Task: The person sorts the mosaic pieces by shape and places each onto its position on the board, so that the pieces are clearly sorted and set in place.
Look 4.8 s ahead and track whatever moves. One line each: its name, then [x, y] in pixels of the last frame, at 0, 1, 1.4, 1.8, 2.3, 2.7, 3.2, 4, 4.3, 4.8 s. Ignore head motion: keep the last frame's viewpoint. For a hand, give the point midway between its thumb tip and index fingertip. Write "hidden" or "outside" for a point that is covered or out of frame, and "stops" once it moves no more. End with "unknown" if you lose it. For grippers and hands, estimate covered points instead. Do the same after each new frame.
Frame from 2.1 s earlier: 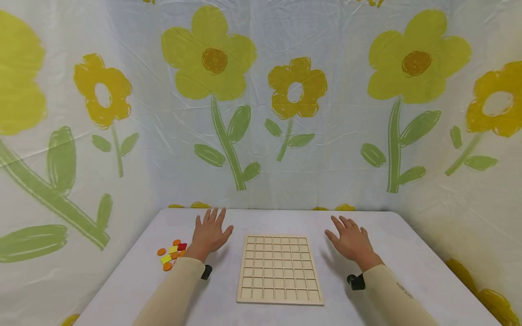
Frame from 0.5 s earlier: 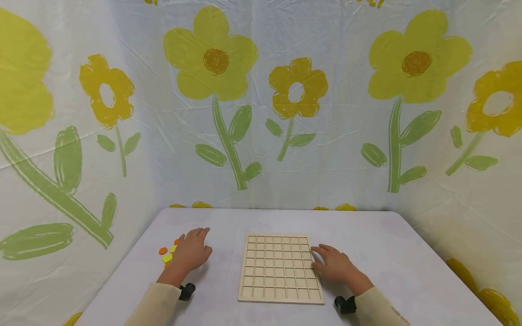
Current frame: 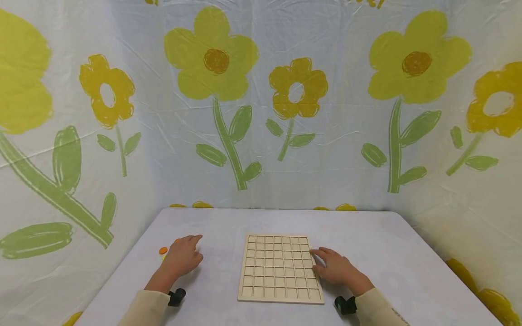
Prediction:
orange square tile: hidden [196, 255] [197, 253] [198, 252] [208, 249] [218, 249] [229, 249] [244, 251] [247, 252] [251, 253]
left hand: [199, 247] [194, 259] [195, 259] [196, 257] [210, 253] [221, 253] [232, 252] [245, 254] [249, 255] [253, 255]

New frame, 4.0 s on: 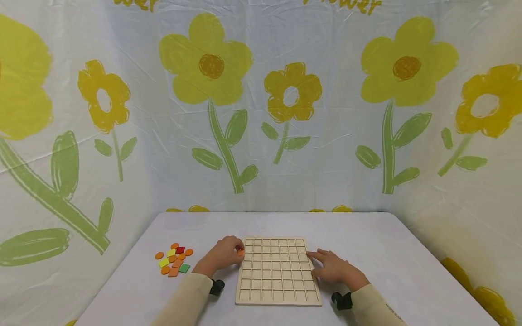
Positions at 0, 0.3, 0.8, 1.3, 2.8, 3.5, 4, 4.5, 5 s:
left hand: [242, 257] [246, 257] [250, 257] [252, 258] [224, 257] [206, 258] [191, 264] [185, 270] [184, 271]

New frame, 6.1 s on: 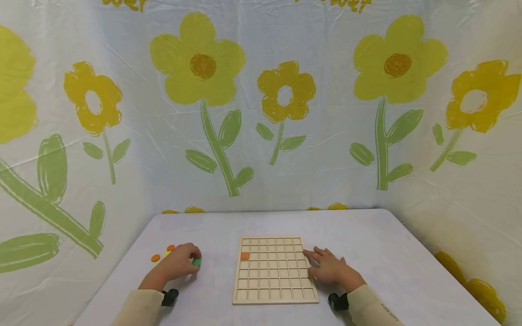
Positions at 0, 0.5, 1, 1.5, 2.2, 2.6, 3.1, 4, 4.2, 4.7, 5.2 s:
green square tile: [197, 262] [205, 260] [212, 258] [224, 258] [238, 257] [245, 257] [252, 255] stops
left hand: [198, 266] [207, 266] [216, 262] [228, 262] [240, 261] [248, 262] [254, 258] [257, 257] [257, 257] [256, 257] [244, 256]

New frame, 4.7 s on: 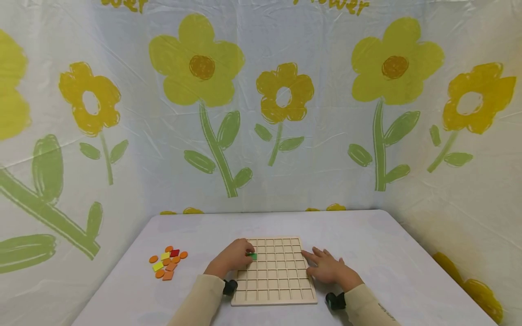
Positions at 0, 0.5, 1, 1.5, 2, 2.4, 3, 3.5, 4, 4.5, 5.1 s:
orange square tile: [168, 275] [168, 275] [168, 275] [168, 275] [168, 275] [168, 275] [168, 275] [170, 275] [171, 274] [181, 269] [202, 263]
left hand: [254, 258] [242, 257] [228, 260] [212, 263] [197, 267] [184, 271] [173, 276] [172, 280] [172, 280] [181, 273] [205, 268]

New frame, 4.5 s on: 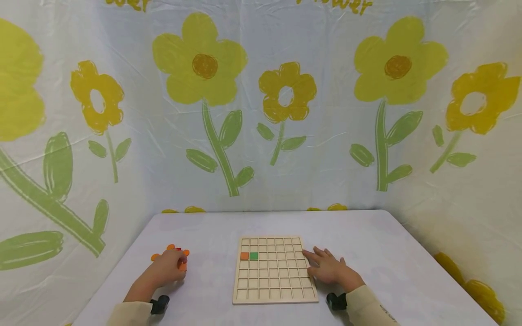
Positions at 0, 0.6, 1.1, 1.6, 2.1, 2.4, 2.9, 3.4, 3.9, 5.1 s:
orange square tile: [183, 267] [203, 262] [219, 259] [229, 258] [239, 257] [245, 256] [253, 255] [260, 255] stops
left hand: [183, 272] [206, 267] [223, 264] [233, 262] [242, 260] [248, 260] [256, 258] [263, 257] [266, 256] [248, 261]

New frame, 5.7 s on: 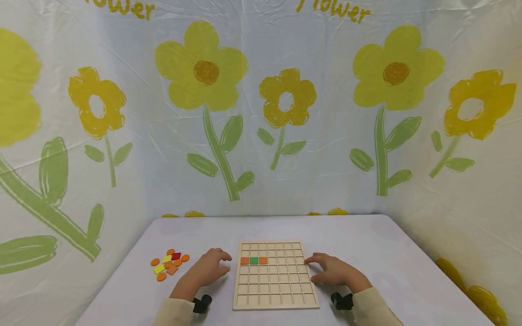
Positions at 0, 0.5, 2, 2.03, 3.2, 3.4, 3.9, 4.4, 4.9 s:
orange square tile: [172, 270] [172, 270] [173, 270] [173, 270] [180, 265] [186, 263] [200, 262] [210, 262] [222, 259]
left hand: [231, 268] [212, 270] [174, 274] [174, 274] [179, 270] [186, 268] [201, 267] [212, 267] [224, 264]

